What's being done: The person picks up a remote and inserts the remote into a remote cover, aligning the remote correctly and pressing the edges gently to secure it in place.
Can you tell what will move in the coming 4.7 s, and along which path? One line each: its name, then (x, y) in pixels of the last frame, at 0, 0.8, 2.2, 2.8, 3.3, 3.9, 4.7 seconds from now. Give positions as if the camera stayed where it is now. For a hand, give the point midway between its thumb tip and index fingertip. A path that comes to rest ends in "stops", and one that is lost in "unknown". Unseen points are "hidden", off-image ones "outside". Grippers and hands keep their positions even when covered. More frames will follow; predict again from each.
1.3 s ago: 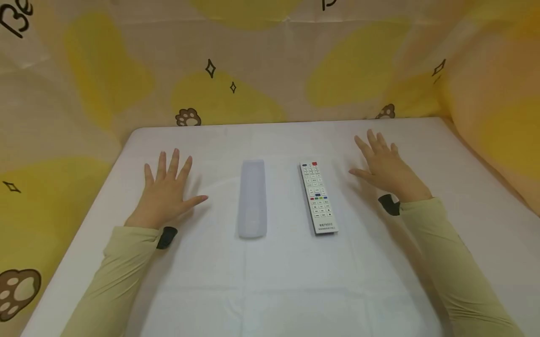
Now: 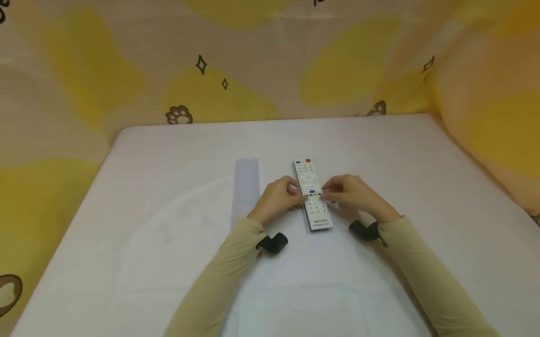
white and purple remote control: (312, 194) (313, 193) (312, 180) stops
right hand: (320, 194) (320, 194) (319, 184) (317, 185) stops

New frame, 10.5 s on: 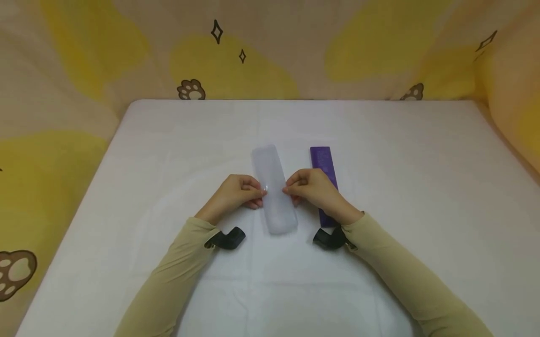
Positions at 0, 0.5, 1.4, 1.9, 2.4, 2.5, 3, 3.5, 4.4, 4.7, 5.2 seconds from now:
left hand: (260, 194) (258, 193) (259, 194) (259, 194) (262, 195) (262, 196) (267, 194) (272, 194) (259, 188) (260, 187) (263, 189)
right hand: (282, 190) (282, 191) (280, 193) (280, 193) (282, 191) (282, 189) (278, 192) (274, 197) (281, 188) (286, 185) (286, 184)

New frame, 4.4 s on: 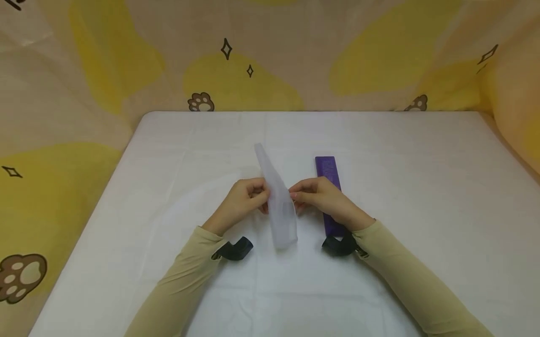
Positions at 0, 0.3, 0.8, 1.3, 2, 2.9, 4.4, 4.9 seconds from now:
left hand: (266, 196) (266, 195) (270, 198) (270, 199) (269, 200) (266, 199) (258, 194) (280, 196)
right hand: (287, 196) (292, 194) (292, 193) (292, 192) (291, 193) (289, 194) (292, 193) (327, 187)

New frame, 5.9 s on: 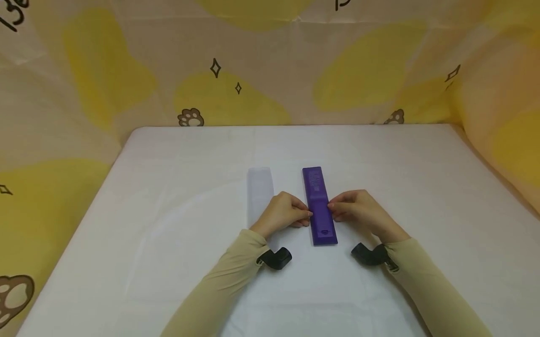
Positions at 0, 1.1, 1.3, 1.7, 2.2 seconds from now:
left hand: (308, 216) (308, 216) (308, 215) (305, 212) (292, 205)
right hand: (327, 207) (322, 210) (320, 207) (316, 204) (312, 205)

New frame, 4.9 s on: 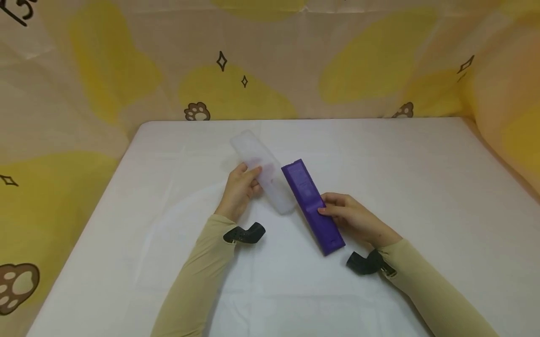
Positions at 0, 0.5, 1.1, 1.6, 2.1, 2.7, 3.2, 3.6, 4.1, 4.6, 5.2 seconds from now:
white and purple remote control: (313, 206) (314, 209) (313, 211) (315, 211) (315, 213) (314, 215) (315, 218) (316, 214) (315, 208) stops
translucent silicone remote cover: (264, 172) (262, 169) (260, 166) (262, 163) (262, 162) (266, 159) (269, 166) (265, 158) stops
left hand: (256, 168) (258, 166) (259, 163) (261, 161) (263, 162) (266, 162) (270, 165) (266, 161) (265, 161) (272, 167) (276, 171)

